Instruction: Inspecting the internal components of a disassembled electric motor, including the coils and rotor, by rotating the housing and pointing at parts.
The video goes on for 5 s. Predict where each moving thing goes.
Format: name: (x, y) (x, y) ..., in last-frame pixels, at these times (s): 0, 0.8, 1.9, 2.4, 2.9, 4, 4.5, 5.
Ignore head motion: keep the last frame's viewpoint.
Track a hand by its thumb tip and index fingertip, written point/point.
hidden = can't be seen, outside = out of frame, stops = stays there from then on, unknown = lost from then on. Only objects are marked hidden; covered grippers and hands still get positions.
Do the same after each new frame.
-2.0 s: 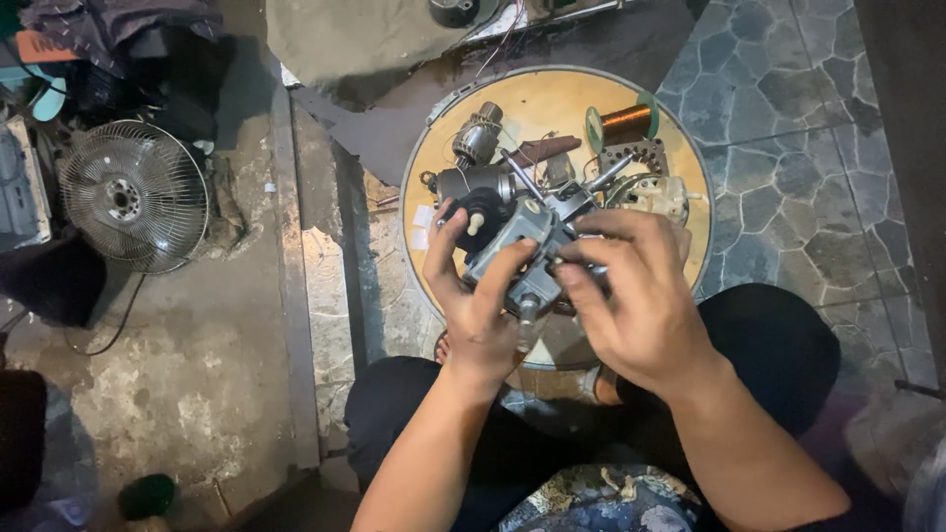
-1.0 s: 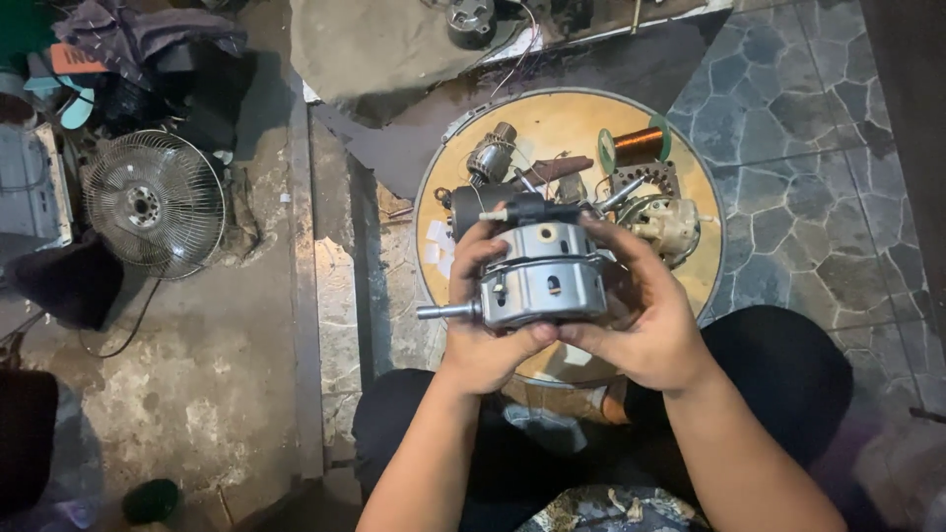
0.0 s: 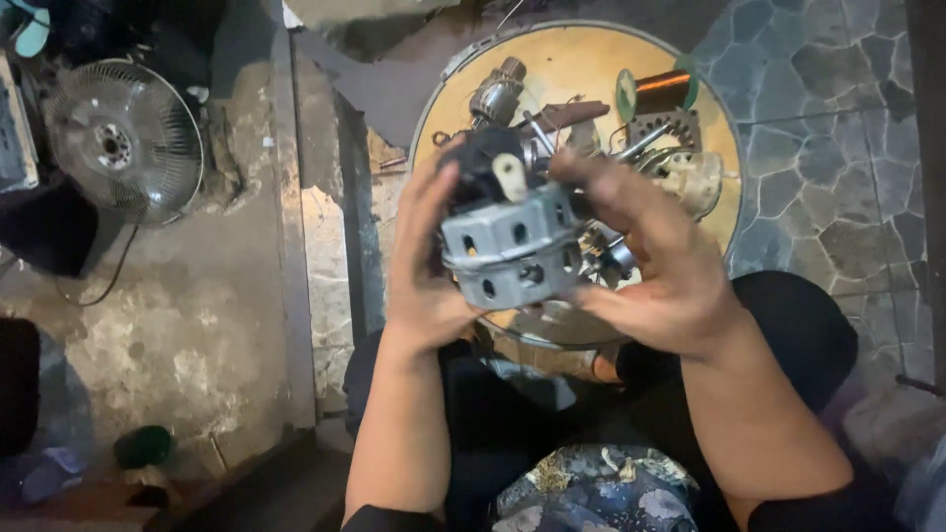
silver fan motor housing with black gearbox: (510, 236) (467, 192) (550, 214) (541, 213) (560, 231) (488, 186) (474, 184) (479, 192)
left hand: (520, 296)/(453, 169) (512, 238)/(391, 154) (528, 222)/(534, 218) (529, 221)/(536, 213) (589, 284)/(550, 202) (512, 230)/(468, 192) (517, 222)/(460, 189) (522, 224)/(470, 193)
right hand: (552, 294)/(595, 174) (509, 254)/(513, 271) (608, 251)/(629, 222) (581, 242)/(599, 228) (605, 224)/(603, 203) (566, 282)/(550, 272) (524, 272)/(519, 280) (517, 264)/(512, 265)

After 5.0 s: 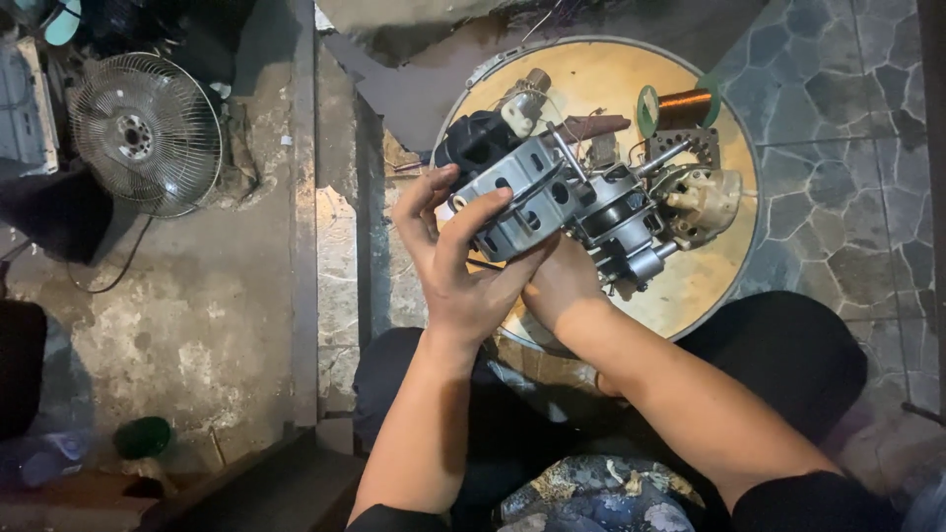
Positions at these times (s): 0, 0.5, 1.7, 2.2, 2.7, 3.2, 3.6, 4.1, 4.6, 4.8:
silver fan motor housing with black gearbox: (510, 195) (525, 197) (565, 215) (568, 213) (565, 214) (564, 211) (564, 212) stops
left hand: (548, 230)/(503, 195) (550, 226)/(523, 200) (589, 244)/(578, 210) (589, 241)/(580, 214) (570, 237)/(578, 215) (568, 238)/(576, 216) (573, 239)/(576, 216) (583, 244)/(571, 210) (587, 246)/(562, 209) (586, 245)/(561, 207)
right hand: (533, 270)/(528, 272) (602, 258)/(610, 241) (629, 240)/(612, 232) (618, 246)/(615, 245) (613, 244)/(620, 235) (612, 240)/(616, 230) (605, 245)/(626, 233) (611, 262)/(629, 231) (601, 271)/(612, 235) (597, 261)/(610, 226)

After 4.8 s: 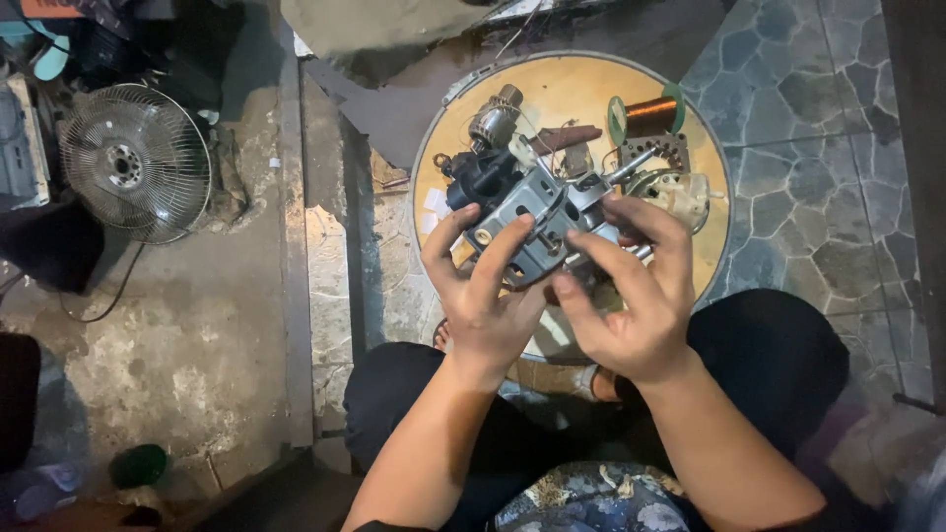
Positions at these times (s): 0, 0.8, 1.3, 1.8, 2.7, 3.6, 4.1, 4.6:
silver fan motor housing with black gearbox: (523, 222) (519, 223) (534, 205) (577, 195) (640, 177) (530, 221) (535, 246) (534, 246)
left hand: (556, 254)/(524, 219) (538, 249)/(527, 226) (521, 259)/(548, 224) (556, 244)/(494, 154) (559, 215)/(548, 152) (561, 282)/(512, 156) (535, 267)/(527, 182) (546, 269)/(532, 196)
right hand: (561, 269)/(571, 234) (559, 260)/(581, 231) (575, 248)/(586, 225) (609, 233)/(621, 211) (697, 164)/(685, 154) (573, 220)/(563, 208) (575, 244)/(564, 234) (587, 264)/(582, 231)

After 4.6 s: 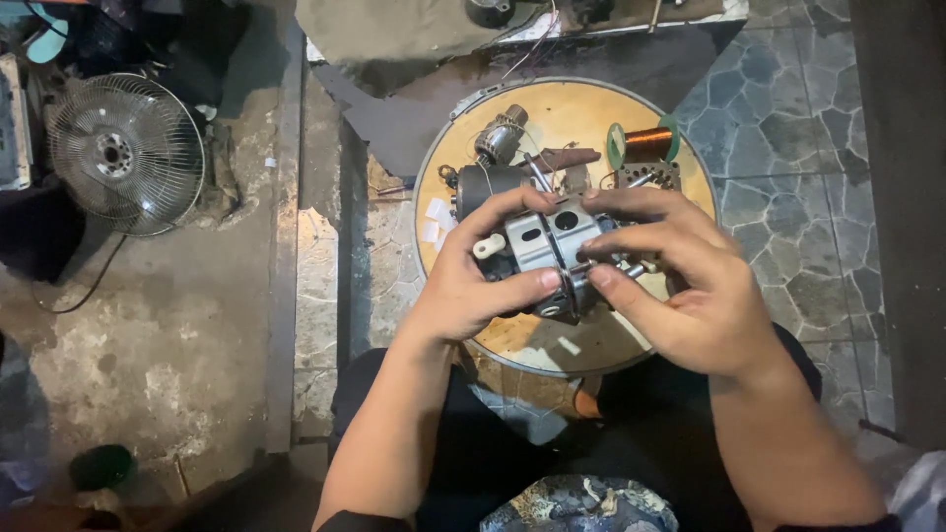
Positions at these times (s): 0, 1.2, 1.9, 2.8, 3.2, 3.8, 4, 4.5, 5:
silver fan motor housing with black gearbox: (547, 256) (554, 259) (576, 276) (589, 321) (590, 306) (582, 316) (574, 318) (573, 323) (575, 329)
left hand: (557, 278)/(547, 208) (559, 281)/(554, 213) (587, 311)/(577, 242) (600, 363)/(590, 288) (614, 357)/(606, 299) (602, 359)/(582, 289) (592, 358)/(568, 291) (578, 353)/(561, 288) (577, 350)/(565, 288)
right hand: (596, 275)/(595, 243) (597, 288)/(599, 262) (629, 311)/(619, 290) (633, 370)/(642, 332) (642, 347)/(644, 328) (626, 349)/(638, 320) (630, 356)/(623, 332) (622, 351)/(608, 329) (618, 367)/(618, 326)

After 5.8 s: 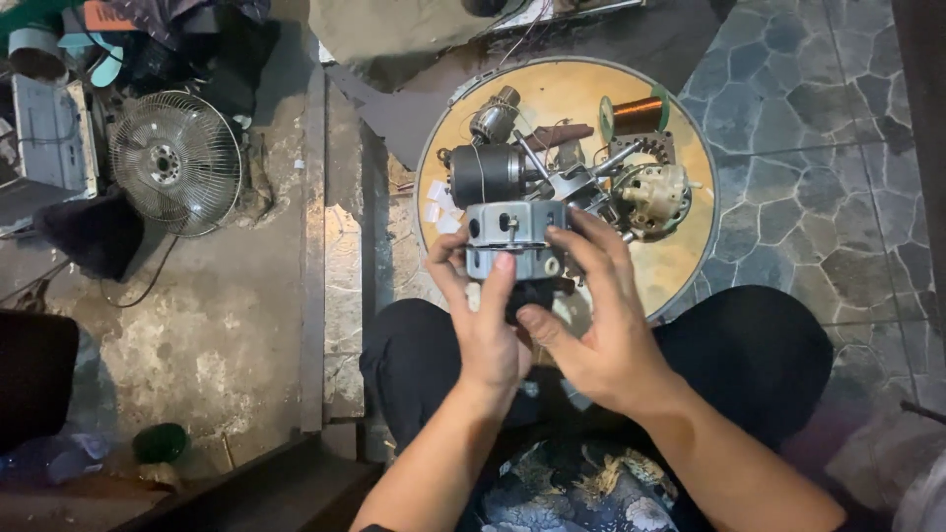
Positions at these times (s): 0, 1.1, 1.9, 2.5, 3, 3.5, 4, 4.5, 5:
silver fan motor housing with black gearbox: (516, 251) (594, 247) (520, 261) (526, 214) (514, 244) (519, 255) (530, 266) stops
left hand: (502, 262)/(466, 245) (525, 255)/(541, 230) (517, 342)/(477, 208) (525, 268)/(478, 177) (540, 286)/(485, 196) (545, 301)/(500, 206) (557, 322)/(521, 216) (526, 289)/(521, 224) (530, 292)/(522, 225)
right hand: (529, 312)/(557, 234) (588, 291)/(609, 208) (564, 351)/(587, 193) (514, 289)/(595, 178) (576, 295)/(582, 241) (587, 286)/(593, 254) (568, 298)/(566, 279) (567, 299)/(566, 275) (566, 310)/(560, 280)

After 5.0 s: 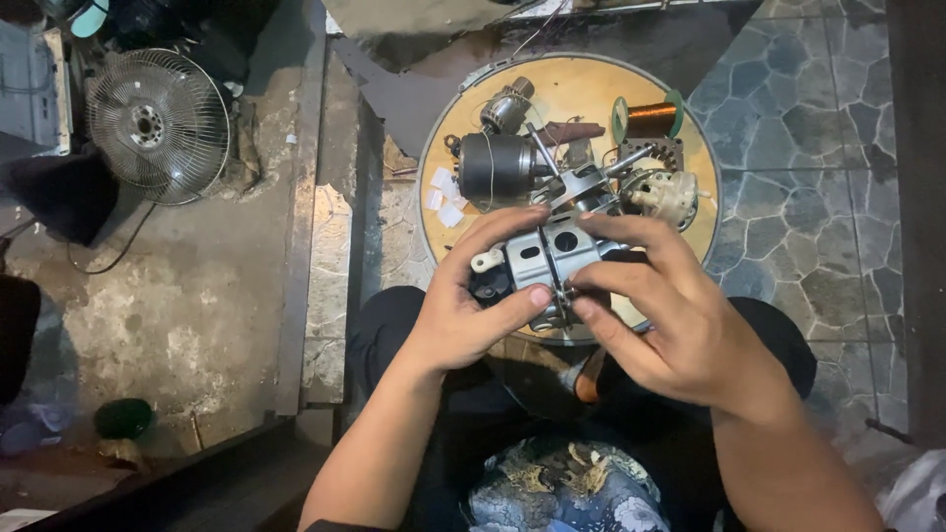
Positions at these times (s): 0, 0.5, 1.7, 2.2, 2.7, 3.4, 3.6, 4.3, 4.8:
silver fan motor housing with black gearbox: (547, 263) (540, 268) (544, 258) (555, 261) (561, 261) (557, 256) (564, 262) (569, 266) (565, 256)
left hand: (548, 289)/(544, 220) (542, 286)/(537, 223) (548, 281)/(538, 218) (562, 289)/(549, 221) (567, 286)/(553, 219) (561, 276)/(548, 210) (577, 287)/(561, 220) (585, 297)/(564, 221) (569, 294)/(535, 190)
right hand: (582, 309)/(580, 279) (580, 311)/(574, 276) (583, 298)/(580, 272) (612, 286)/(606, 242) (602, 281)/(612, 224) (599, 275)/(608, 215) (604, 238)/(608, 203) (607, 236)/(611, 202) (603, 273)/(600, 184)

